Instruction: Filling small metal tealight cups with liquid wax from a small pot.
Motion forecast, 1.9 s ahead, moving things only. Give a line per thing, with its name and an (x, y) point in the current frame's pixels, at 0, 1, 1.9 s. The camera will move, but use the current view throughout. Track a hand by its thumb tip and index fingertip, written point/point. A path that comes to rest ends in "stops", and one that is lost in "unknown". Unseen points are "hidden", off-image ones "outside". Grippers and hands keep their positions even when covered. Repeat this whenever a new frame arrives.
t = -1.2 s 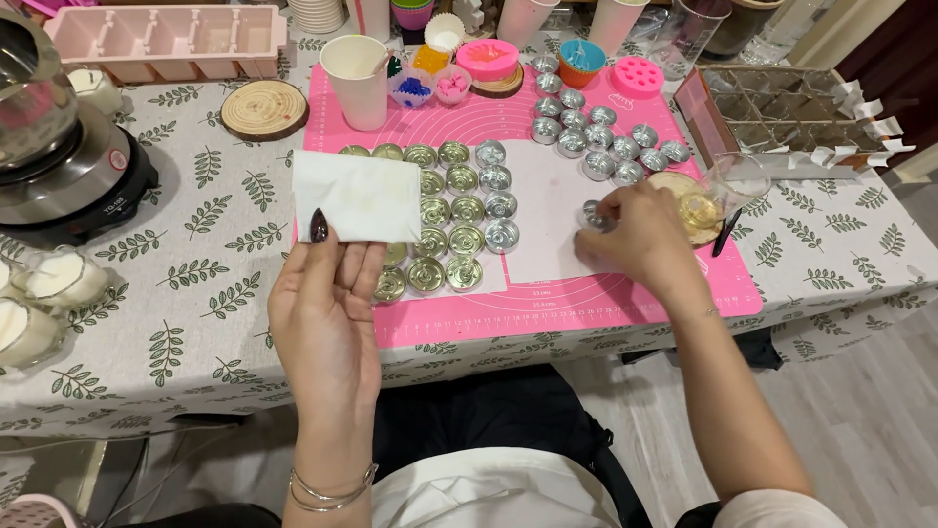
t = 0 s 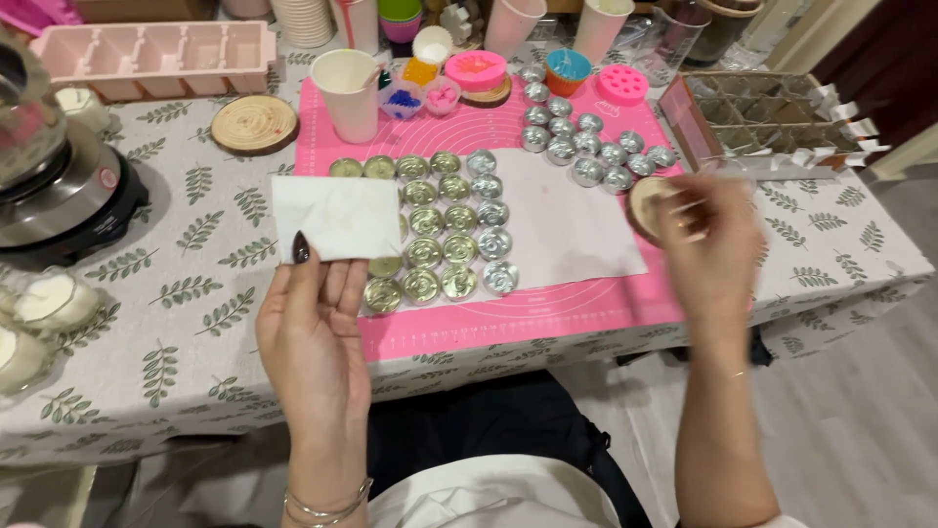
folded white paper towel: (337, 217) (378, 206) (311, 224)
small clear pouring cup with wax: (698, 214) (702, 121) (541, 147)
left hand: (304, 256)/(319, 232) (346, 239)/(360, 212) (275, 262)/(296, 242)
right hand: (660, 202)/(676, 183) (721, 122)/(733, 84) (543, 153)/(543, 120)

